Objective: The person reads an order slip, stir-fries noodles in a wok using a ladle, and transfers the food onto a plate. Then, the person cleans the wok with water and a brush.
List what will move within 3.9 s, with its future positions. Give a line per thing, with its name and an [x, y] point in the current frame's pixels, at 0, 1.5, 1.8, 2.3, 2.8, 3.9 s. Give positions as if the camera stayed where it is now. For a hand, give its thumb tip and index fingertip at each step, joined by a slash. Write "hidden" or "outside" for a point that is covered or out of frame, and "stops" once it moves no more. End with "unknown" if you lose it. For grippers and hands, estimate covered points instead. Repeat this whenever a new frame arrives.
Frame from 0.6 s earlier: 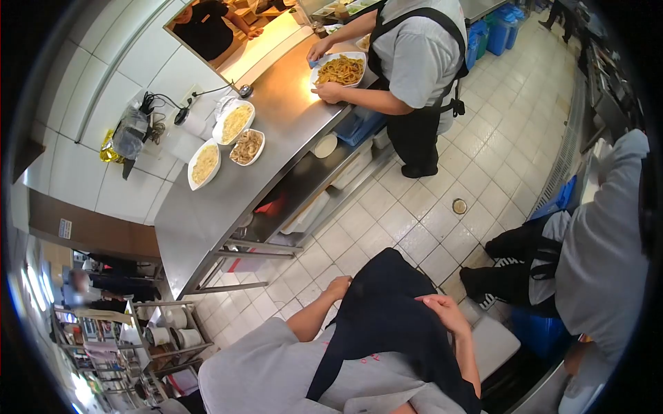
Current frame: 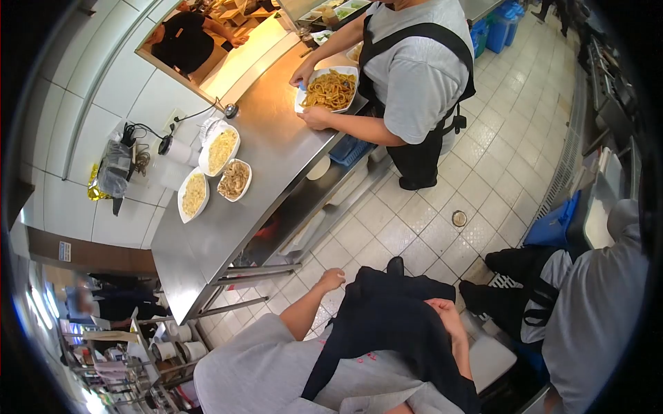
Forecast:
left hand: [344, 283]/[343, 276] [368, 304]/[365, 299] [368, 304]/[365, 299] [365, 306]/[363, 301] stops
right hand: [428, 304]/[423, 305] [471, 318]/[466, 314] [469, 316]/[464, 314] stops

